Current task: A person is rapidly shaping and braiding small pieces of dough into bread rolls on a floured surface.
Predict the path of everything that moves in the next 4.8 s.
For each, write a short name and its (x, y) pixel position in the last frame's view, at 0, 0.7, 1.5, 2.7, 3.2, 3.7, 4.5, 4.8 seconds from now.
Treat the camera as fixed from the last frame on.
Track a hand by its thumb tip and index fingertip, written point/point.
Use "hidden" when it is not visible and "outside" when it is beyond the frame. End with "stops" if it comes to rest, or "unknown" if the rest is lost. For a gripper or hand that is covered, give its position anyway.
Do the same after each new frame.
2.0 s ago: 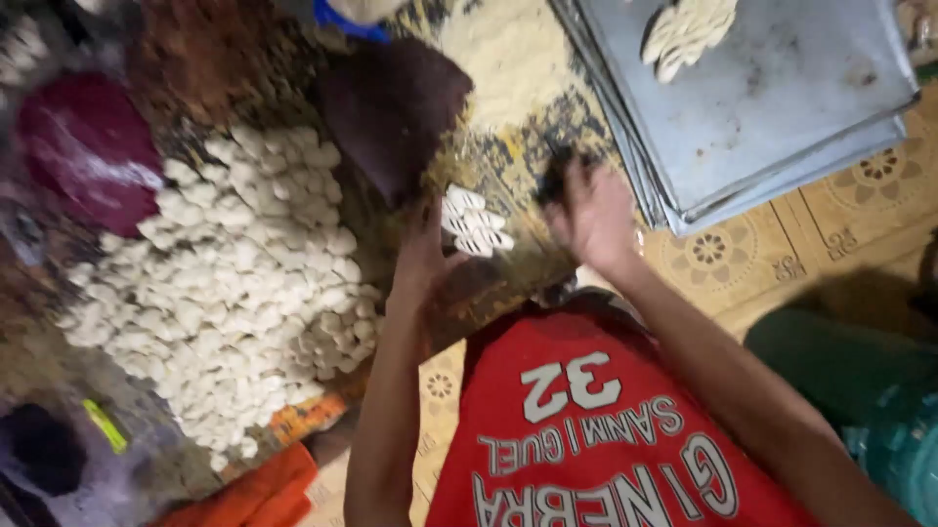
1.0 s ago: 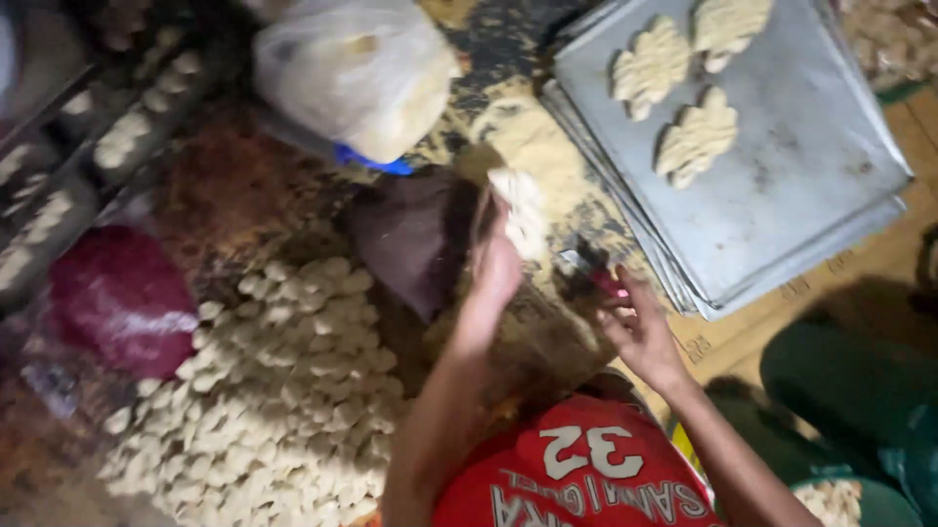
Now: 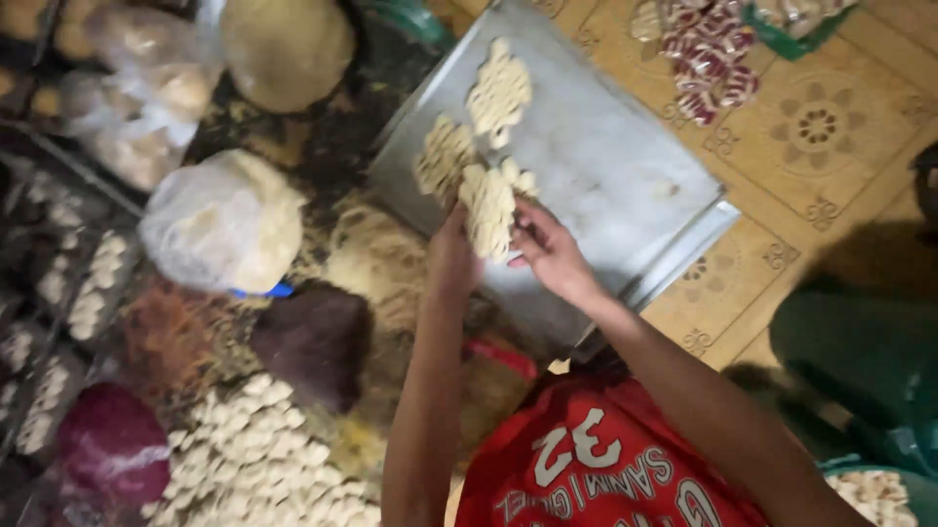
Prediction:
scored leaf-shaped dough roll: (488, 209) (431, 139) stops
small white dough piece: hidden hidden (224, 372) (363, 407) (356, 401) (387, 385) (388, 381) (365, 394)
left hand: (455, 206)/(471, 197) (450, 268)/(435, 253) (322, 340)/(322, 334) (433, 359)/(434, 349) (446, 355)/(416, 341) (462, 349)/(446, 334) (467, 342)/(451, 330) (445, 352)/(431, 345)
right hand: (517, 232)/(515, 200) (546, 295)/(538, 274) (414, 305)/(406, 297) (480, 357)/(450, 347) (442, 343)/(435, 340) (461, 346)/(450, 327) (473, 334)/(457, 330) (459, 343)/(453, 339)

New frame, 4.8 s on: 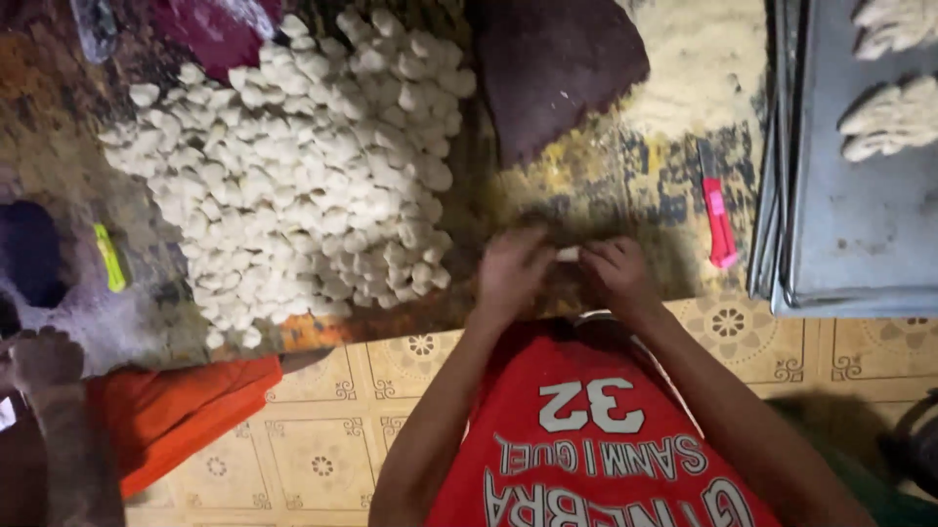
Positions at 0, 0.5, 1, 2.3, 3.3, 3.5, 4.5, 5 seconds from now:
small white dough piece: (567, 255) (542, 216) (510, 202) stops
small white dough piece: hidden hidden (544, 279) (542, 244) (553, 258) (545, 274) (533, 200) (533, 200)
left hand: (552, 254)/(545, 233) (467, 138)/(463, 132) (553, 285)/(544, 278) (540, 253)/(536, 237) (548, 271)/(547, 256) (551, 280)/(550, 265) (463, 110)/(451, 72) (562, 321)/(562, 303)
right hand: (578, 262)/(578, 254) (550, 216)/(552, 199) (550, 212)/(552, 204) (546, 250)/(552, 244) (557, 268)/(556, 255) (552, 278)/(549, 266) (599, 208)/(596, 191) (572, 186)/(579, 183)

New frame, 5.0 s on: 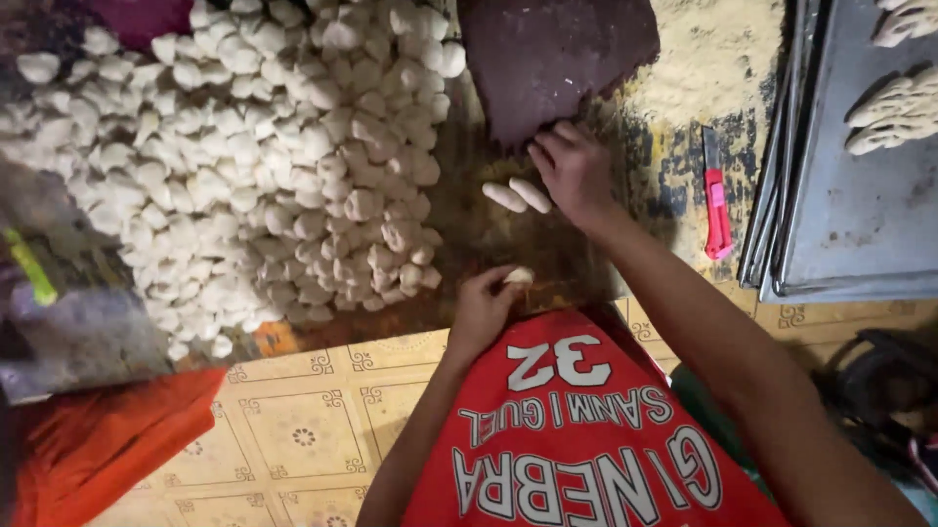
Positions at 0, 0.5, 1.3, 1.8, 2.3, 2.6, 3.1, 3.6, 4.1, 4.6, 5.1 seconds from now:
small white dough piece: (517, 275) (505, 243) (501, 225) (503, 228) (509, 231) (506, 239) (516, 255) (515, 260) (470, 199) stops
left hand: (521, 292)/(521, 273) (503, 240)/(509, 237) (511, 233)/(502, 209) (506, 241)/(506, 209) (512, 239)/(502, 221) (512, 243)/(505, 227) (520, 261)/(516, 242) (513, 268)/(502, 233) (441, 223)/(433, 204) (401, 169)/(388, 158) (524, 271)/(514, 261)
right hand: (528, 146)/(536, 142) (531, 250)/(525, 228) (510, 223)/(511, 217) (518, 239)/(520, 227) (517, 232)/(517, 217) (520, 240)/(513, 230) (530, 259)/(522, 246) (526, 271)/(522, 254) (538, 238)/(539, 225) (546, 133)/(550, 116) (534, 193)/(540, 183)

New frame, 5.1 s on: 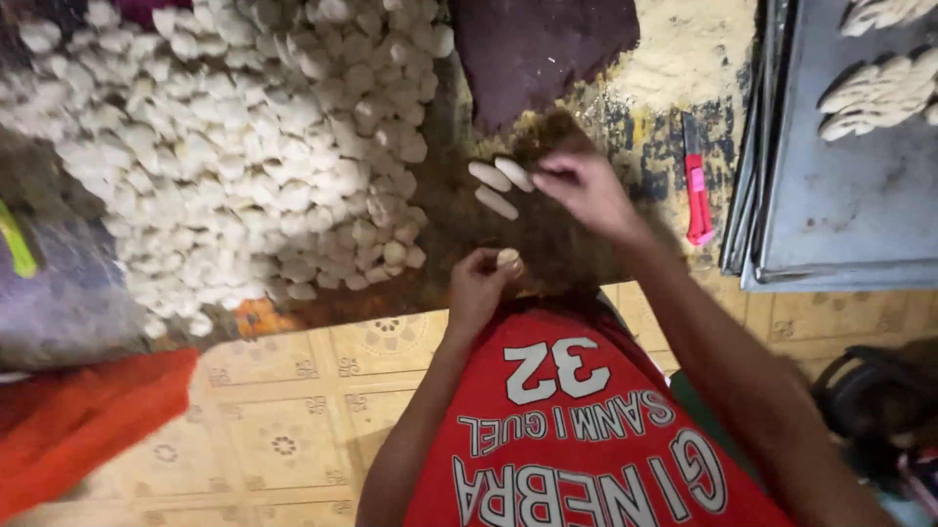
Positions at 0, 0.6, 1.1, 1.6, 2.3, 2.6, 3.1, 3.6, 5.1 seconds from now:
small white dough piece: (507, 259) (503, 226) (504, 225) (504, 239) (511, 234) (512, 219) (515, 191) (509, 182) (509, 182)
left hand: (522, 267)/(511, 257) (514, 236)/(498, 218) (498, 241)/(493, 211) (505, 244)/(498, 231) (514, 244)/(506, 228) (508, 251)/(502, 239) (496, 223)/(495, 196) (417, 157)/(398, 139) (503, 240)/(483, 201)
right hand: (535, 186)/(541, 175) (513, 257)/(509, 242) (509, 232)/(509, 219) (522, 244)/(513, 235) (522, 240)/(513, 230) (507, 265)/(506, 238) (515, 203)/(523, 188) (572, 142)/(579, 146) (508, 227)/(504, 216)

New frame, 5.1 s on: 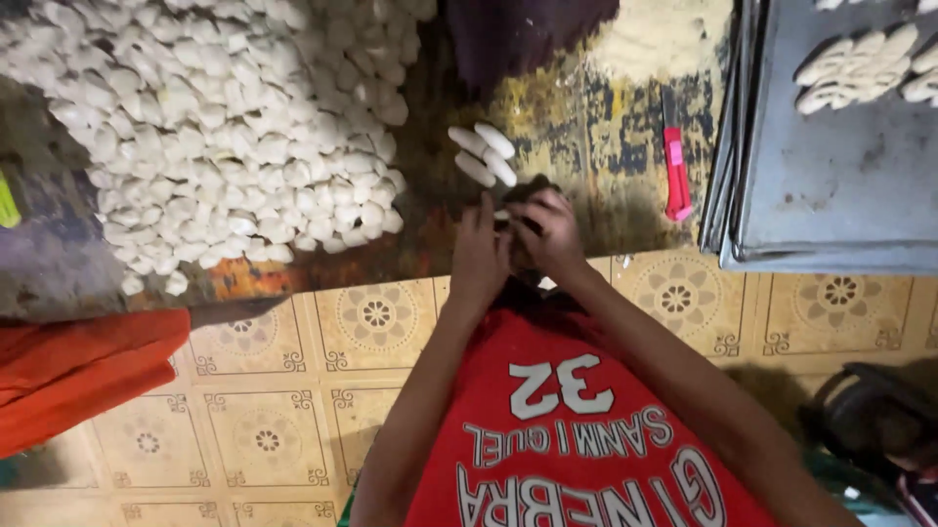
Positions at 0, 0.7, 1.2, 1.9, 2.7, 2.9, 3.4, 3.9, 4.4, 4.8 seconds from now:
small white dough piece: (503, 215) (508, 222) (516, 234) (518, 218) (498, 199) stops
left hand: (507, 236)/(488, 195) (511, 226)/(502, 217) (521, 241)/(513, 227) (420, 249)/(414, 230) (504, 239)/(494, 231) (510, 254)/(499, 227) (507, 248)/(494, 229) (493, 249)/(489, 225) (499, 235)/(492, 227) (500, 239)/(493, 227)
right hand: (513, 222)/(509, 210) (517, 224)/(512, 212) (531, 245)/(525, 230) (523, 232)/(523, 221) (552, 101)/(564, 92) (534, 172)/(556, 187) (505, 263)/(504, 247) (499, 246)/(498, 239) (510, 242)/(505, 230) (509, 241)/(510, 224)

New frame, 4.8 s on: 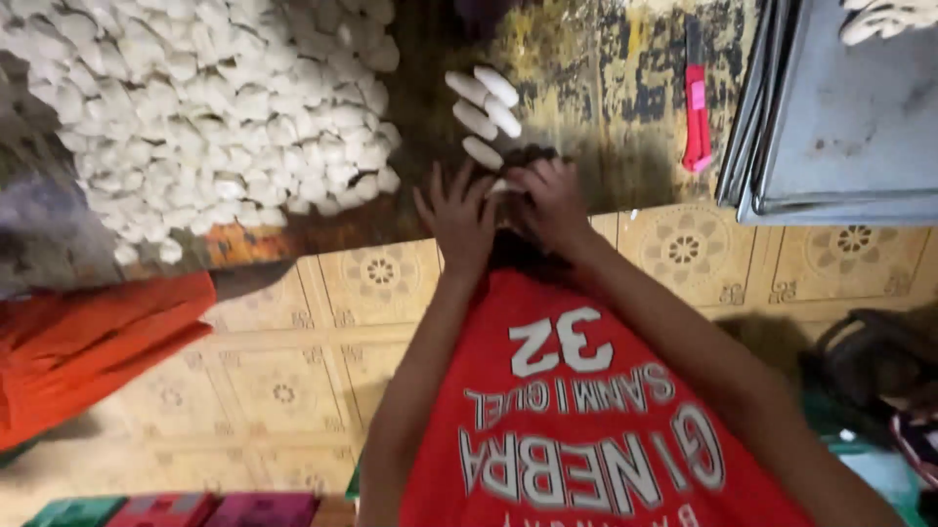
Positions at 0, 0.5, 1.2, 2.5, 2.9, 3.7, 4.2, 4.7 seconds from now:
small white dough piece: (504, 186) (506, 190) (522, 161) hidden (547, 160) stops
left hand: (499, 194)/(492, 181) (506, 200)/(502, 186) (522, 180)/(515, 166) (537, 158)/(536, 119) (535, 154)/(536, 115) (519, 141)/(517, 108) (519, 152)/(520, 117) (515, 154)/(513, 122)
right hand: (509, 196)/(509, 178) (516, 200)/(509, 181) (528, 179)/(530, 167) (550, 192)/(549, 149) (561, 236)/(551, 183) (535, 169)/(532, 122) (544, 213)/(542, 158) (544, 244)/(535, 196)

